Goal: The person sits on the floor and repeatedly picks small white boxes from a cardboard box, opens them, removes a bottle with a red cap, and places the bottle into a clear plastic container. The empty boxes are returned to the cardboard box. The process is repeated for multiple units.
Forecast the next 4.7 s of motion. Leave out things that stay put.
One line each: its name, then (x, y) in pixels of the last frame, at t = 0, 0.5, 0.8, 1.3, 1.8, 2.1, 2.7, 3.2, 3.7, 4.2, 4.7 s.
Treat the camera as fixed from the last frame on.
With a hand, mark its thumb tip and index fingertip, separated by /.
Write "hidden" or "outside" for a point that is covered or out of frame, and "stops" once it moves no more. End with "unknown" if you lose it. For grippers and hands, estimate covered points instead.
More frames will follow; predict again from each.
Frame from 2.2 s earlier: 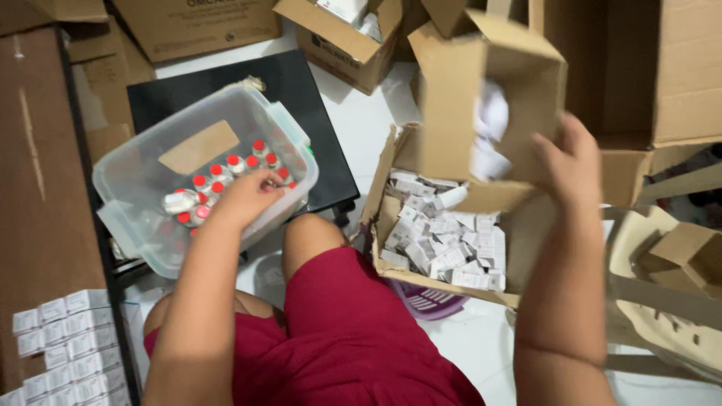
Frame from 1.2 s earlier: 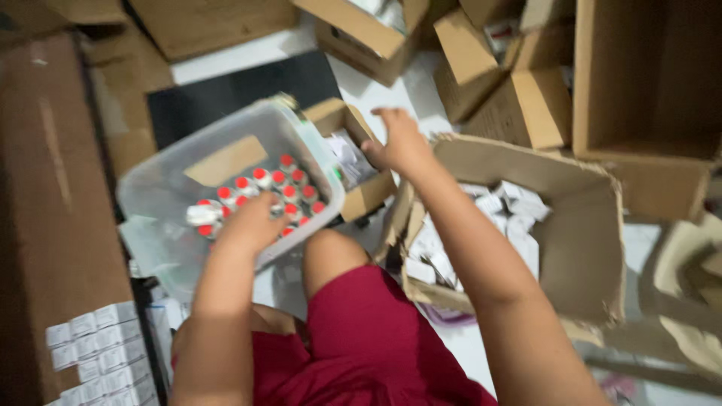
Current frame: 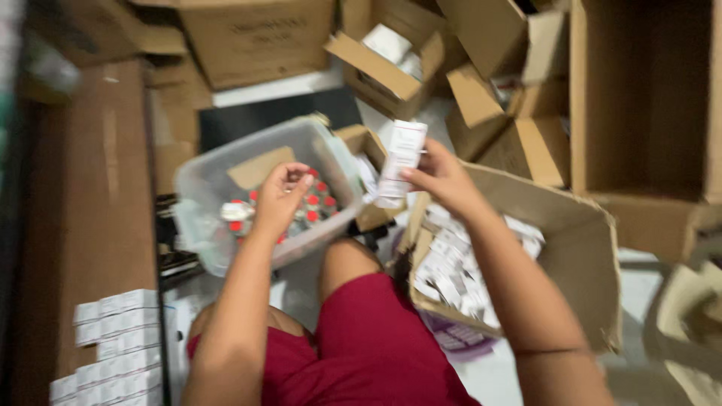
small white medicine carton: (400, 164) (280, 184) (251, 167) (269, 188) (282, 187) (284, 190) (280, 184) (293, 196) (281, 197) (254, 195) (244, 188)
folded white paper leaflet: hidden hidden hidden hidden hidden hidden hidden hidden hidden (370, 177) (287, 175)
left hand: (310, 178)/(306, 167) (287, 200)/(263, 163) (274, 190)/(226, 159) (269, 184)/(250, 166) (287, 198)/(267, 171) (282, 193)/(269, 174) (289, 199)/(269, 170) (300, 215)/(277, 179) (291, 213)/(271, 184) (267, 211)/(231, 179) (258, 206)/(221, 178)
right hand: (407, 174)/(407, 148) (281, 197)/(287, 157) (294, 191)/(288, 171) (291, 231)/(289, 199) (297, 217)/(307, 204) (299, 215)/(304, 204) (303, 218)/(304, 206) (384, 146)/(385, 142) (371, 200)/(364, 197) (375, 165)/(376, 160) (290, 164)/(302, 162)

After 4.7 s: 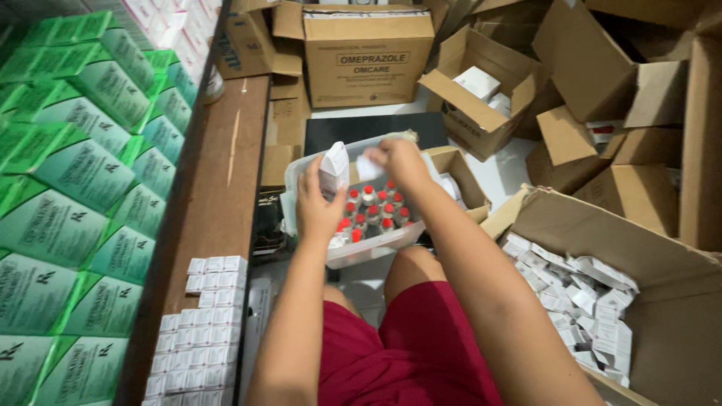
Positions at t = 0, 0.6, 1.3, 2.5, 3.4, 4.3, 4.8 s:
small white medicine carton: (334, 170) (333, 173) (330, 183) (301, 187) (325, 185) (363, 198) (349, 194)
folded white paper leaflet: (368, 168) (366, 181) (363, 199) hidden (354, 181) (362, 175) (366, 172)
glass vial with red cap: hidden hidden hidden (326, 185) (360, 174) (370, 169) (375, 166)
left hand: (342, 189)/(318, 157) (346, 189)/(312, 163) (322, 178)/(338, 179) (287, 184)/(306, 170) (314, 184)/(331, 165) (363, 218)/(351, 194) (351, 213)/(341, 186)
right hand: (372, 158)/(383, 159) (311, 196)/(303, 180) (359, 186)/(361, 181) (330, 201)/(331, 174) (361, 185)/(374, 164) (367, 180)/(375, 177) (371, 174)/(379, 173)

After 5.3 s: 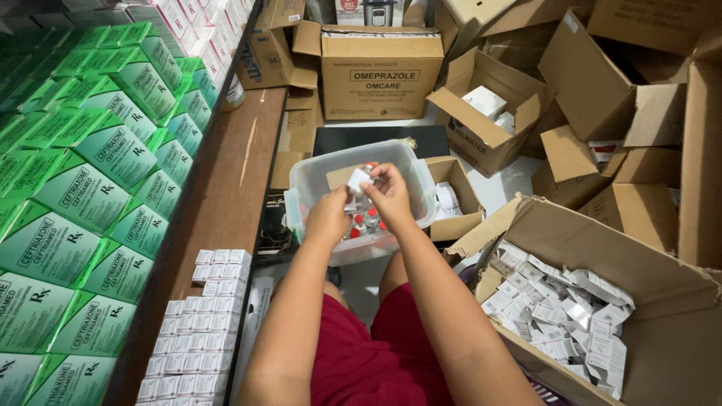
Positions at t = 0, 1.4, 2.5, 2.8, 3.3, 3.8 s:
small white medicine carton: (349, 203) (348, 193) (349, 188) (348, 191) (351, 177) (356, 176)
glass vial with red cap: (367, 173) (362, 173) (360, 184) (358, 187) (352, 175) hidden
left hand: (346, 216)/(347, 197) (347, 205)/(340, 194) (344, 202)/(340, 192) (349, 200)/(342, 192) (353, 193)/(329, 175) (350, 195)/(346, 171)
right hand: (363, 185)/(373, 174) (357, 188)/(366, 160) (355, 189)/(354, 173) (356, 190)/(356, 178) (374, 179)/(368, 165) (364, 178)/(369, 173)

